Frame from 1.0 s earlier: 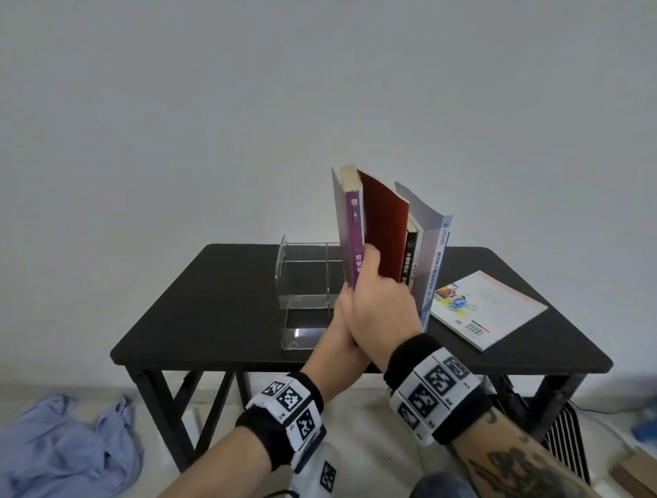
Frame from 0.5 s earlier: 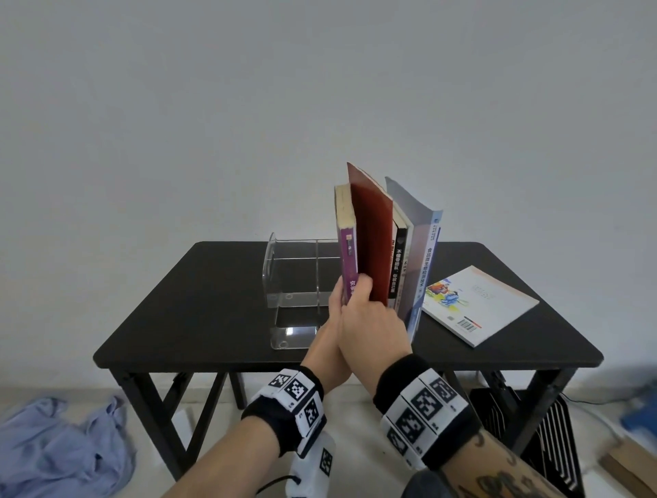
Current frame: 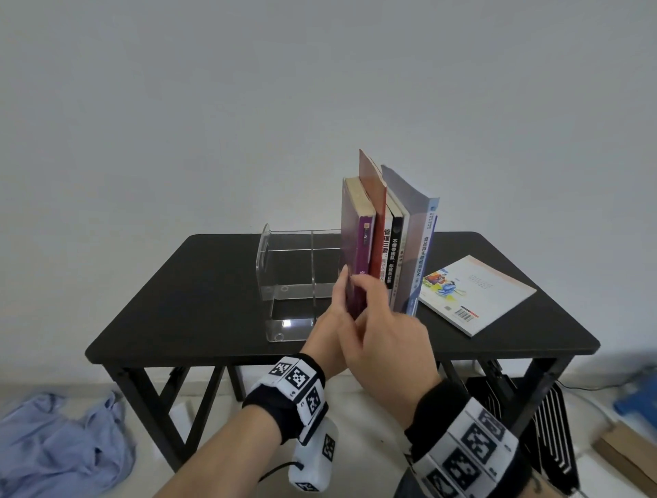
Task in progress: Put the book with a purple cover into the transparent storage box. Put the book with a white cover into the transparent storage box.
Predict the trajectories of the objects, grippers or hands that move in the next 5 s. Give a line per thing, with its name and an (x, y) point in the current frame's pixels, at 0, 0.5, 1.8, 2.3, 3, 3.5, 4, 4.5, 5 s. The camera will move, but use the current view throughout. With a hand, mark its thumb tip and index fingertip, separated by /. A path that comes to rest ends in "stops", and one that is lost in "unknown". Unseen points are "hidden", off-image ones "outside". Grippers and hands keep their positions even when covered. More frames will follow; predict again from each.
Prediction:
purple book: (357, 244) (359, 253) (359, 258) (355, 257) (351, 269) (357, 244) stops
white illustrated book: (474, 293) (475, 287) (461, 278) (565, 35) (495, 63) (322, 216) (336, 242) (339, 248) (343, 242)
left hand: (384, 303)/(354, 275) (363, 332)/(344, 265) stops
right hand: (340, 308)/(347, 276) (455, 300)/(485, 298) (478, 268)/(490, 291) (477, 133)/(479, 142) (374, 186)/(362, 227) (331, 281)/(339, 274) (325, 293)/(334, 295) (339, 311)/(336, 266) (341, 312)/(340, 261)

